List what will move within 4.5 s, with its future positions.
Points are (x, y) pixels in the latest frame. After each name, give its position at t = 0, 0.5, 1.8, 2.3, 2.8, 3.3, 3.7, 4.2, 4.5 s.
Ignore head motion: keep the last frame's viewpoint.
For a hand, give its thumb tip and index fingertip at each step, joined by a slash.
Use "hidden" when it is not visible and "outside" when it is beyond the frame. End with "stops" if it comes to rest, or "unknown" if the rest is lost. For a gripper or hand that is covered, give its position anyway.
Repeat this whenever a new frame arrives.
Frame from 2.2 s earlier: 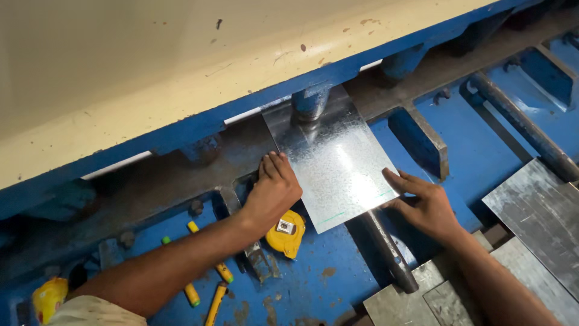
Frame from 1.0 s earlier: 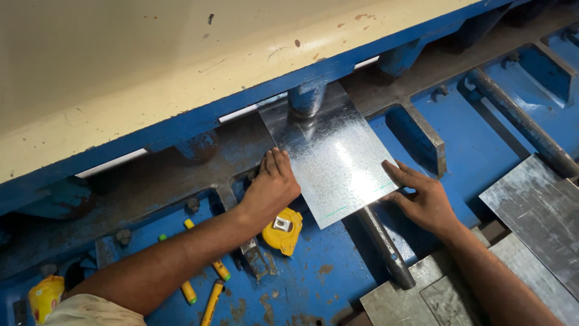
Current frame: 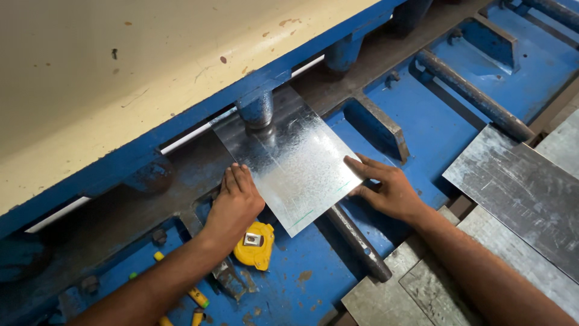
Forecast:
small galvanized metal sheet with green marks: (289, 160) (288, 162) (290, 155) (288, 156) (287, 155) (288, 159) (292, 157) (291, 148) (286, 144)
left hand: (239, 186)/(242, 164) (239, 186)/(242, 165) (239, 182)/(242, 160) (240, 182)/(240, 160) (243, 176)/(242, 169) (258, 193)/(246, 173) (274, 226)/(274, 203) (277, 214)/(288, 181) (305, 229)/(313, 197)
right hand: (351, 194)/(345, 159) (350, 195)/(345, 160) (352, 192)/(348, 156) (350, 191)/(345, 155) (347, 193)/(343, 154) (353, 175)/(344, 159) (346, 218)/(330, 190) (342, 176)/(344, 137) (337, 180)/(325, 147)

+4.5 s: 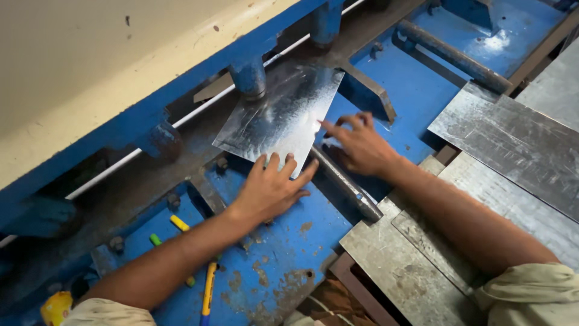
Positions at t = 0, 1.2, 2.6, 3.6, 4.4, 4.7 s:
small galvanized metal sheet with green marks: (282, 116) (289, 94) (291, 130) stops
left hand: (306, 193)/(311, 162) (261, 166)/(266, 147) (257, 157)/(259, 137) (257, 164)/(254, 138) stops
right hand: (334, 149)/(320, 117) (356, 134)/(350, 114) (348, 154)/(336, 125) (346, 158)/(342, 121) stops

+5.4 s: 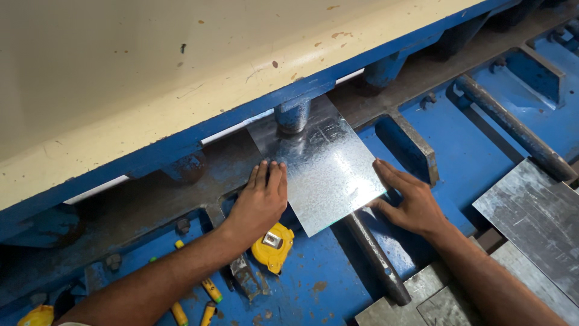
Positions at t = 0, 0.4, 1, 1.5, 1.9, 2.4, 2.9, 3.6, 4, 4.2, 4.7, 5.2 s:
left hand: (277, 190)/(279, 163) (276, 191)/(279, 164) (277, 188)/(281, 162) (280, 189)/(283, 163) (279, 187)/(283, 162) (282, 189)/(282, 162) (323, 220)/(286, 160) (396, 259)/(403, 238) outside (516, 325)/(551, 297) (528, 292)/(549, 257) outside/(520, 271)
right hand: (370, 206)/(375, 166) (369, 205)/(375, 164) (369, 203)/(375, 161) (371, 204)/(376, 162) (370, 203)/(376, 164) (372, 200)/(372, 160) (376, 186)/(366, 158) outside/(568, 323) outside outside outside outside

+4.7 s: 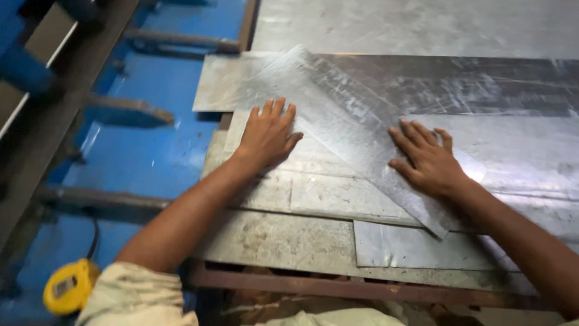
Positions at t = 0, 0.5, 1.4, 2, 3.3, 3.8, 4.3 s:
rectangular galvanized metal sheet: (362, 140) (358, 173) (409, 188) (413, 173) (416, 175) stops
left hand: (300, 136)/(291, 106) (304, 172)/(289, 128) (347, 162)/(352, 118) (398, 137)/(374, 108) (413, 145)/(422, 136) stops
right hand: (393, 163)/(394, 130) (355, 239)/(365, 190) (490, 260)/(487, 210) (475, 179)/(485, 150) (438, 151)/(433, 140) (436, 150)/(429, 141) (433, 148)/(428, 141)

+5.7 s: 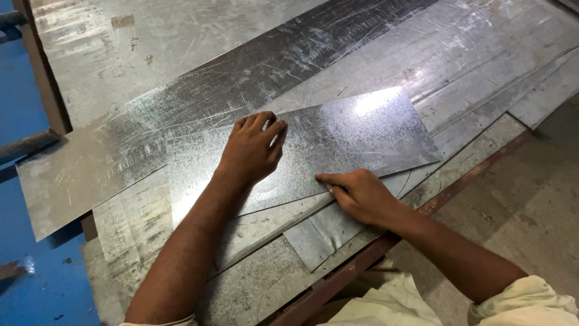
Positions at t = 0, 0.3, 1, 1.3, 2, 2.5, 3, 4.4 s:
rectangular galvanized metal sheet: (303, 156) (302, 153) (304, 161) (305, 162) (178, 219) outside outside outside
left hand: (281, 136)/(283, 123) (281, 137)/(283, 124) (281, 140)/(276, 117) (283, 137)/(261, 119) (122, 171)/(87, 146) outside outside outside
right hand: (333, 187)/(318, 175) (333, 196)/(320, 187) (326, 128)/(322, 100) (366, 153)/(369, 116) (276, 220)/(250, 181) (211, 278)/(157, 247) (250, 240)/(178, 215) outside

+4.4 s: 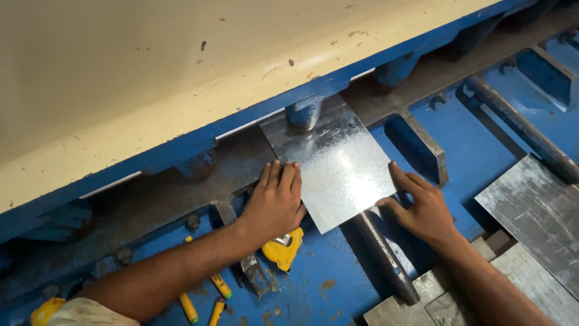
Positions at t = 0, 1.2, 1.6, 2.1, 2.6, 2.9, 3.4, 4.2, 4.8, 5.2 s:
left hand: (303, 205)/(296, 166) (300, 208)/(292, 167) (299, 208)/(292, 165) (299, 200)/(293, 172) (298, 200)/(291, 174) (295, 200)/(291, 175) (305, 214)/(292, 174) (274, 195)/(275, 193) (326, 217)/(327, 215) (469, 214)/(482, 207)
right hand: (378, 206)/(393, 163) (377, 203)/(391, 162) (379, 201)/(388, 167) (382, 202)/(388, 166) (379, 202)/(387, 165) (383, 202)/(387, 166) (390, 197)/(384, 170) (377, 169)/(381, 143) outside outside

